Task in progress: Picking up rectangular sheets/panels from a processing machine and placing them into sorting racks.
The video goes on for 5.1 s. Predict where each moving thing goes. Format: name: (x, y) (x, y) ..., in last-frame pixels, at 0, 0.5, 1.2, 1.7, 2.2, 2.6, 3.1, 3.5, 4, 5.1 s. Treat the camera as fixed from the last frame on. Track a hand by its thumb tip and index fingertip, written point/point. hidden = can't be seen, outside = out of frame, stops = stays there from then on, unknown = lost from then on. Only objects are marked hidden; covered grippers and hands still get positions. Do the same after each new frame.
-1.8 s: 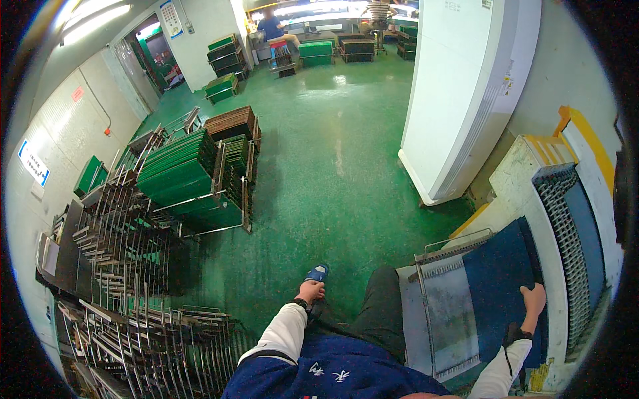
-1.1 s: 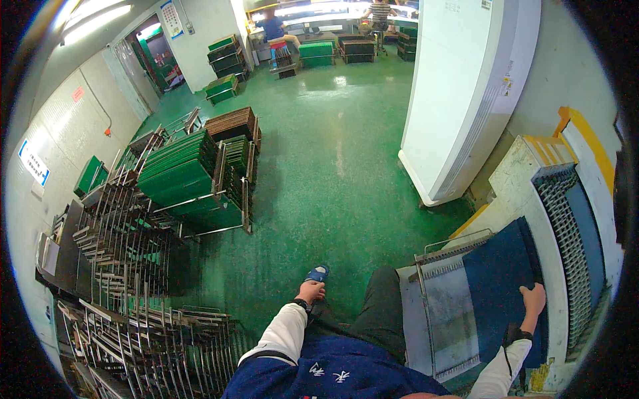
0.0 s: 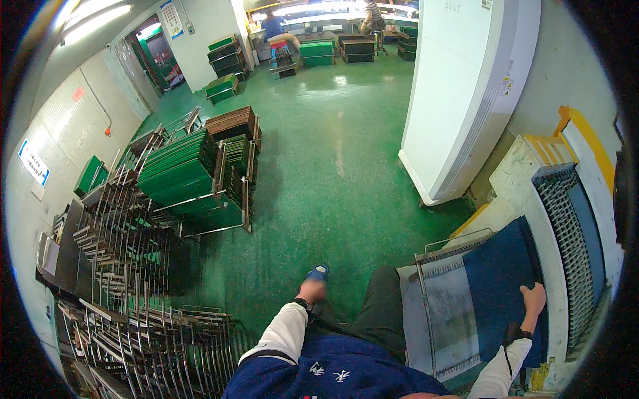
blue rectangular panel: (502, 294) (501, 294) (502, 294) (502, 293) (502, 293) (502, 293) (502, 293) (502, 293) (502, 294) (522, 290)

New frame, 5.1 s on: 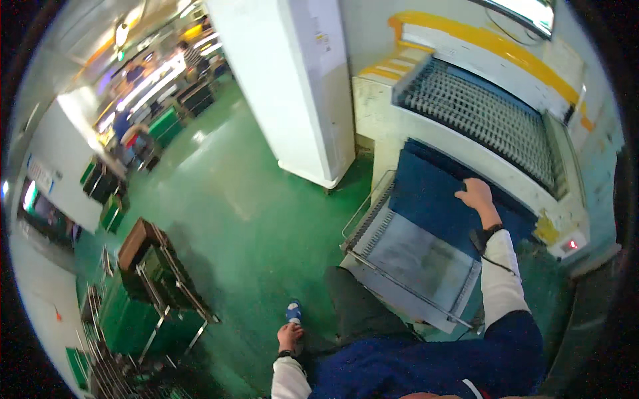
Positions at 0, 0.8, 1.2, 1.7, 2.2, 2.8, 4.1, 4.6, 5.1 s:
blue rectangular panel: (451, 201) (525, 176) (523, 99) (501, 104) (500, 96) stops
right hand: (455, 194)/(462, 185) (500, 154)/(506, 140) (544, 116)/(539, 112) (505, 134)/(504, 135) (504, 136)/(498, 139) (466, 159)/(465, 163) (455, 189)/(461, 185) (455, 186)/(463, 182) (454, 184)/(463, 180)

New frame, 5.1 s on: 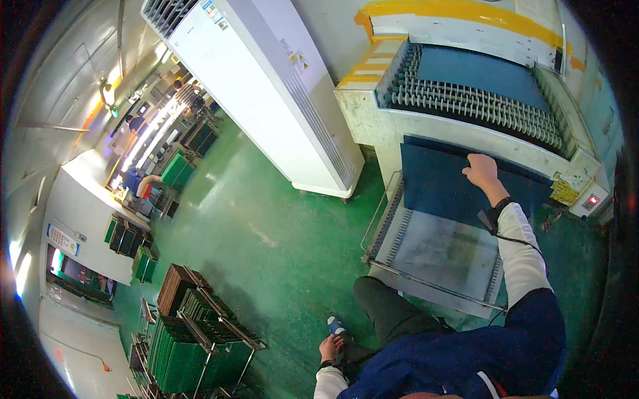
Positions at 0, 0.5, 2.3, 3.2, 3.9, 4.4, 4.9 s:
blue rectangular panel: (462, 187) (462, 187) (461, 187) (474, 176) (478, 93) (482, 112) (480, 108)
right hand: (465, 172)/(473, 166) (466, 172)/(473, 165) (466, 172)/(473, 166) (481, 152)/(487, 139) (524, 129)/(520, 128) (504, 142)/(501, 147) (501, 138)/(498, 142)

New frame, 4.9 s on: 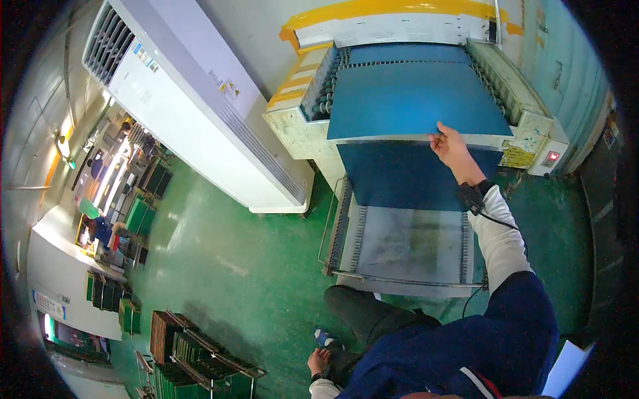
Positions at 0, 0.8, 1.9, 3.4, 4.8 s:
blue rectangular panel: (411, 99) (411, 95) (402, 80) stops
right hand: (441, 122)/(439, 127) (441, 116)/(438, 123) (415, 145)/(420, 141) (420, 159)/(426, 152) (420, 159)/(426, 152)

